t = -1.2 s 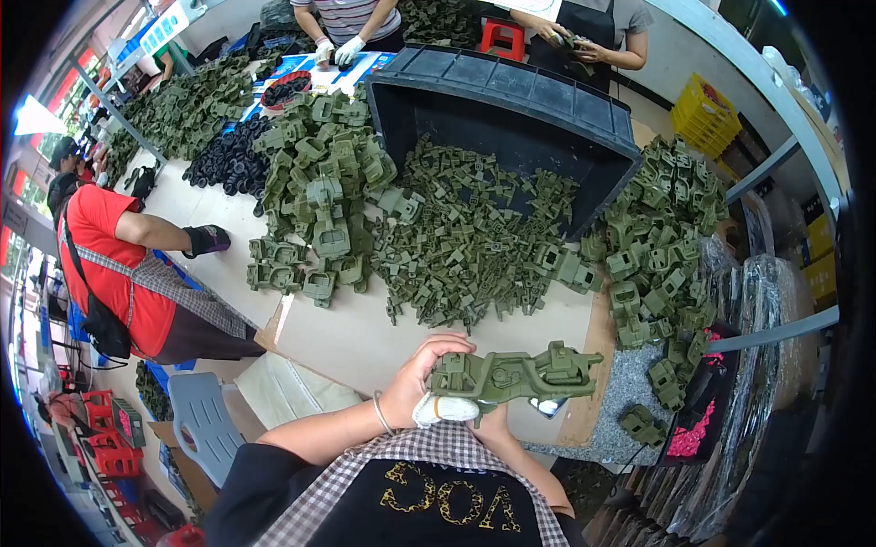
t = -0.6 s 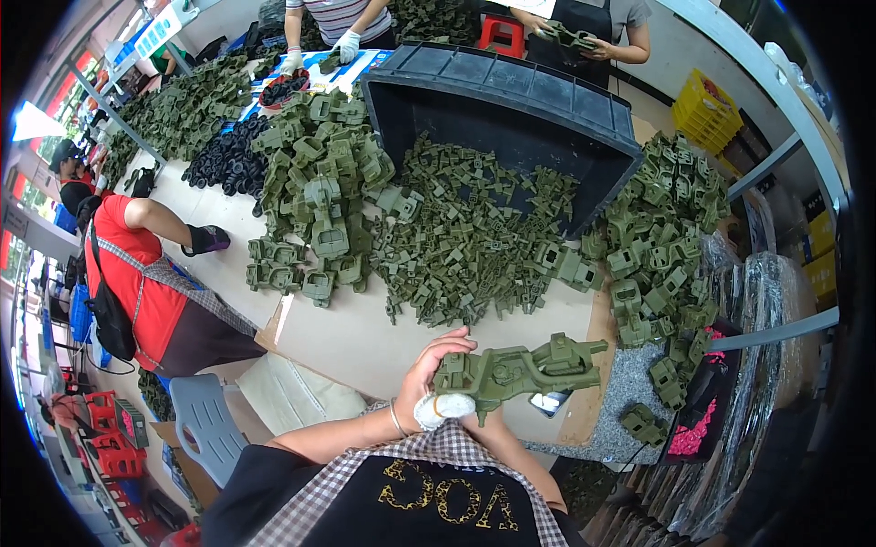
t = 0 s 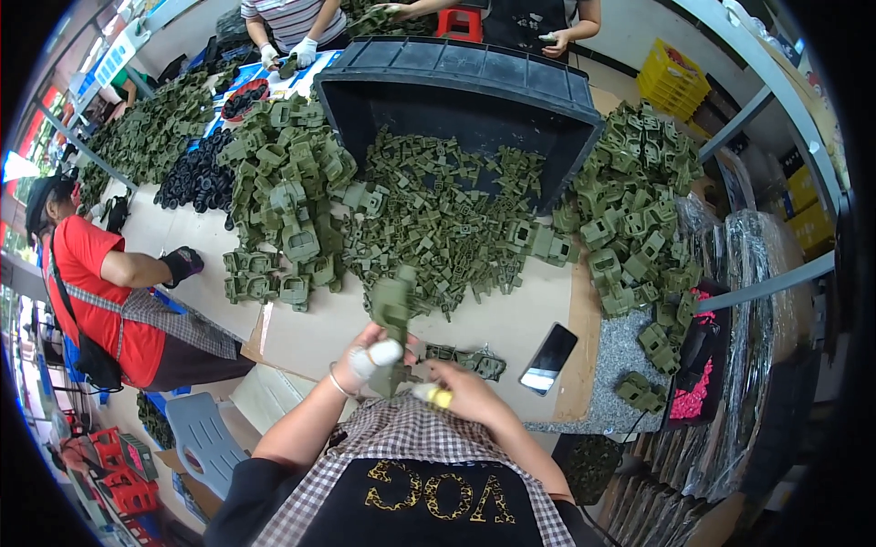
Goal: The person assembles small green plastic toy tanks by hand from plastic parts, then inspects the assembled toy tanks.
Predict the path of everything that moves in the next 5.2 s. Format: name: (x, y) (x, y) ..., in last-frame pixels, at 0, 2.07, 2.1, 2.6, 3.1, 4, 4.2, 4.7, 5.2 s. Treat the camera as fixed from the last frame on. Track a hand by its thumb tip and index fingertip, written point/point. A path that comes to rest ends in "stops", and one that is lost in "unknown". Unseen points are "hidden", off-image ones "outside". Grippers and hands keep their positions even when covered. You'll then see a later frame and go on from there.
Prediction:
green toy tank body half: (391, 328) (400, 315) (402, 314) (400, 320) (412, 318) (413, 314) (416, 315) (412, 320) (417, 337)
green toy tank body half: (465, 361) (438, 328) (444, 324) (435, 323) (435, 319) (433, 314) (435, 314) (429, 317) (424, 328)
left hand: (386, 336)/(404, 323) (386, 336)/(402, 316) (393, 341)/(410, 320) (414, 334)/(433, 313) (412, 322)/(419, 306) (419, 322)/(426, 308) (422, 325)/(423, 307) (431, 334)/(430, 303) (401, 378)/(410, 363)
right hand: (427, 392)/(430, 365) (429, 389)/(461, 332) (437, 387)/(467, 332) (429, 389)/(470, 329) (436, 372)/(462, 324) (433, 367)/(457, 321) (429, 368)/(454, 322) (434, 370)/(463, 321) (462, 368)/(467, 335)

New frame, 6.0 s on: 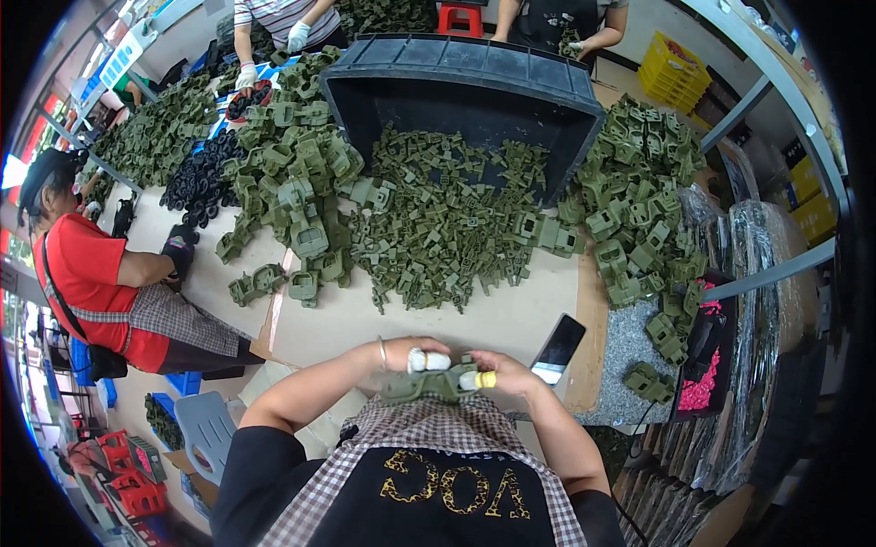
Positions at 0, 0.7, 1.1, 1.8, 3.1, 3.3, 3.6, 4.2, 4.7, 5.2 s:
green toy tank body half: (428, 386) (443, 382) (438, 379) (241, 224) hidden hidden hidden hidden hidden hidden
green toy tank body half: (438, 376) (446, 369) (439, 367) (245, 218) hidden hidden hidden hidden hidden hidden
green toy tank body half: hidden hidden hidden hidden (406, 317) (421, 345) (417, 340) (358, 325) (395, 320) (411, 339)
green toy tank body half: hidden hidden hidden hidden (455, 329) (482, 362) (509, 367) (496, 364) (473, 381) (473, 381)
small green plastic part: hidden hidden hidden hidden hidden hidden hidden hidden (471, 305) (444, 322)
left hand: (435, 367)/(447, 353) (418, 379)/(421, 363) (425, 375)/(426, 361) (238, 212)/(239, 213) (403, 294)/(409, 275) (429, 327)/(425, 296) (420, 322)/(423, 295) (352, 289)/(352, 285) (390, 284)/(390, 275) (404, 299)/(433, 305)
right hand: (470, 380)/(465, 356) (445, 378)/(444, 353) (443, 381)/(439, 354) (516, 334)/(524, 311) (451, 340)/(476, 298) (444, 338)/(463, 304) (452, 344)/(471, 307) (474, 355)/(482, 337) (467, 312)/(473, 305) (463, 337)/(464, 329)

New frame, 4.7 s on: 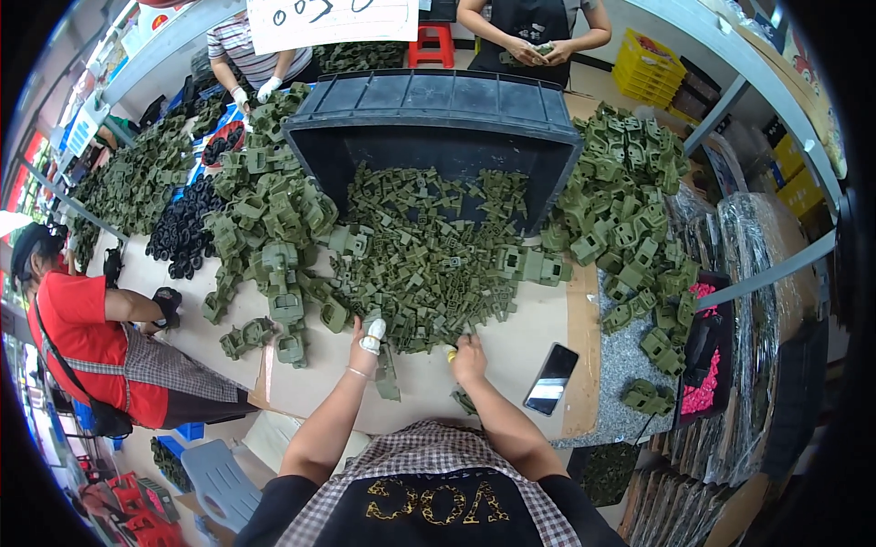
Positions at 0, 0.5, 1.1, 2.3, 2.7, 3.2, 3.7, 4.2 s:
green toy tank body half: (385, 364) (399, 392) (424, 424) (459, 433) (452, 411) (447, 337) (348, 355) (409, 323)
small green plastic part: (458, 342) (430, 372) hidden hidden hidden hidden hidden hidden
small green plastic part: hidden hidden hidden hidden hidden hidden (468, 343) (424, 382)
left hand: (375, 330)/(374, 319) (387, 356)/(418, 355) (441, 424)/(443, 374) (458, 440)/(455, 426) (459, 417)/(454, 407) (421, 377)/(418, 372) (327, 373)/(360, 367) (375, 366)/(404, 349)
right hand: (455, 349)/(461, 341) (450, 384)/(450, 377) (470, 415)/(460, 410) (500, 417)/(489, 398) (487, 395)/(477, 372) (478, 343)/(470, 334) (470, 353)/(474, 336) (442, 398)/(433, 374)

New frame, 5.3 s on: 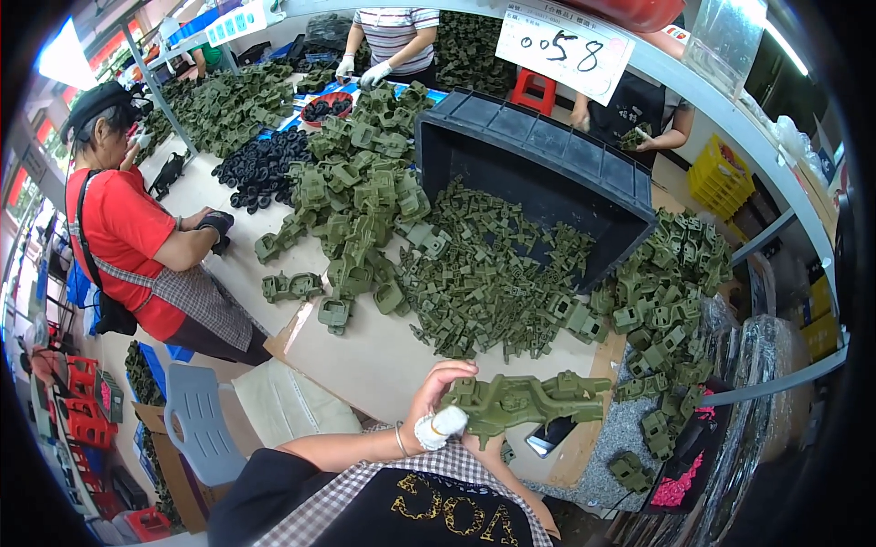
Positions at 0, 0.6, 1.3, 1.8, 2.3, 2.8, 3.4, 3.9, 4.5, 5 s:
green toy tank body half: (523, 402) (503, 373) (410, 340) (433, 353) (443, 359) (446, 360) (448, 366) (453, 361) (443, 370) (461, 417)
green toy tank body half: (505, 450) (504, 428) (504, 413) (473, 362) (474, 365) (472, 366) (474, 370) (477, 365) (463, 368) (480, 412)
left hand: (476, 419)/(470, 373) (461, 414)/(462, 352) (386, 326)/(422, 333) (432, 359)/(458, 342) (448, 368)/(454, 353) (451, 374)/(450, 355) (456, 375)/(454, 353) (458, 367)/(458, 344) (447, 360)/(463, 346) (459, 407)/(472, 389)
right hand: (451, 422)/(461, 404) (466, 409)/(467, 393) (495, 444)/(519, 424) (450, 416)/(489, 372) (455, 412)/(484, 374) (457, 412)/(483, 375) (455, 415)/(482, 378) (463, 408)/(493, 372) (460, 415)/(495, 383) (470, 429)/(477, 395)

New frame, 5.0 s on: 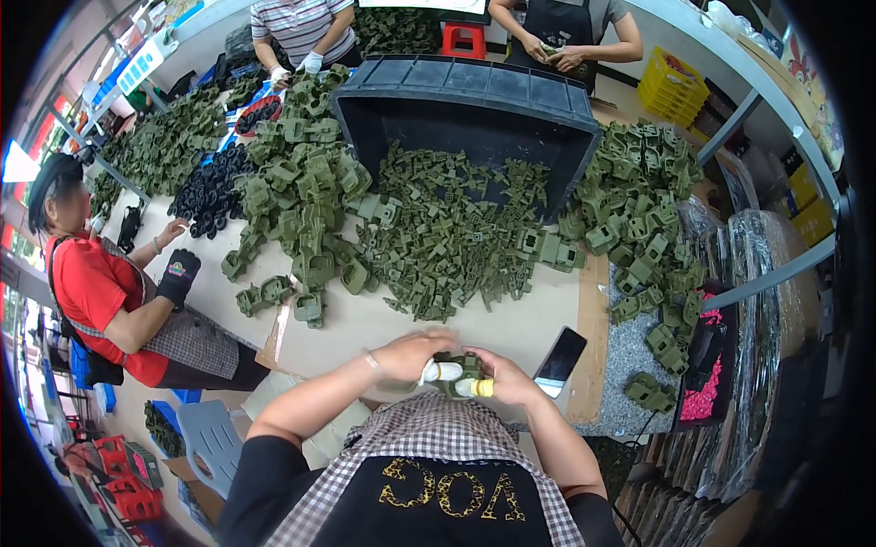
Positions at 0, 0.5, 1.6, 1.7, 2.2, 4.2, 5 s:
green toy tank body half: (453, 376) (429, 399) (441, 396) (441, 398) (287, 290) hidden hidden
green toy tank body half: (463, 365) (442, 388) (443, 383) (443, 384) (295, 286) hidden hidden
green toy tank body half: hidden hidden hidden hidden hidden (376, 332) (405, 325)
green toy tank body half: hidden hidden hidden hidden hidden (502, 347) (470, 338)
left hand: (446, 367)/(456, 345) (446, 388)/(456, 378) (415, 394)/(424, 374) (416, 394)/(425, 376) (278, 301)/(285, 287) (357, 307)/(365, 299) (407, 298)/(404, 288)
right hand: (465, 386)/(465, 350) (462, 398)/(460, 372) (443, 391)/(437, 366) (442, 391)/(436, 371) (531, 332)/(540, 312) (498, 343)/(513, 320) (460, 325)/(458, 320)

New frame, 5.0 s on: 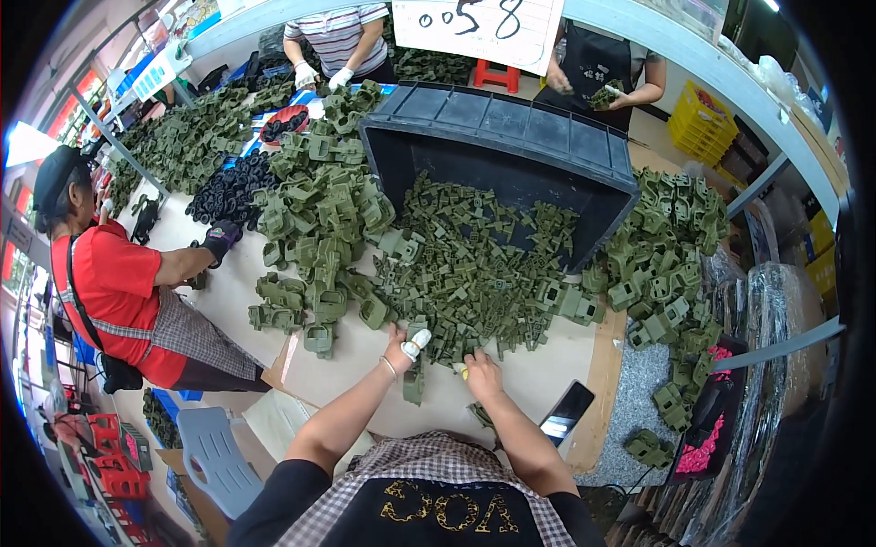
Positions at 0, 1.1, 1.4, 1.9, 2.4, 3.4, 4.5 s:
green toy tank body half: (415, 362) (440, 440) (449, 455) (455, 460) (458, 402) (474, 351) (484, 386)
left hand: (420, 336)/(418, 325) (434, 440)/(450, 418) (440, 461)/(447, 451) (448, 471)/(449, 457) (426, 434)/(439, 399) (427, 405)/(435, 378) (445, 432)/(445, 387)
right hand: (470, 368)/(469, 362) (470, 446)/(469, 434) (476, 452)/(472, 440) (481, 451)/(477, 438) (481, 413)/(478, 408) (458, 419)/(452, 409) (456, 425)/(456, 410)

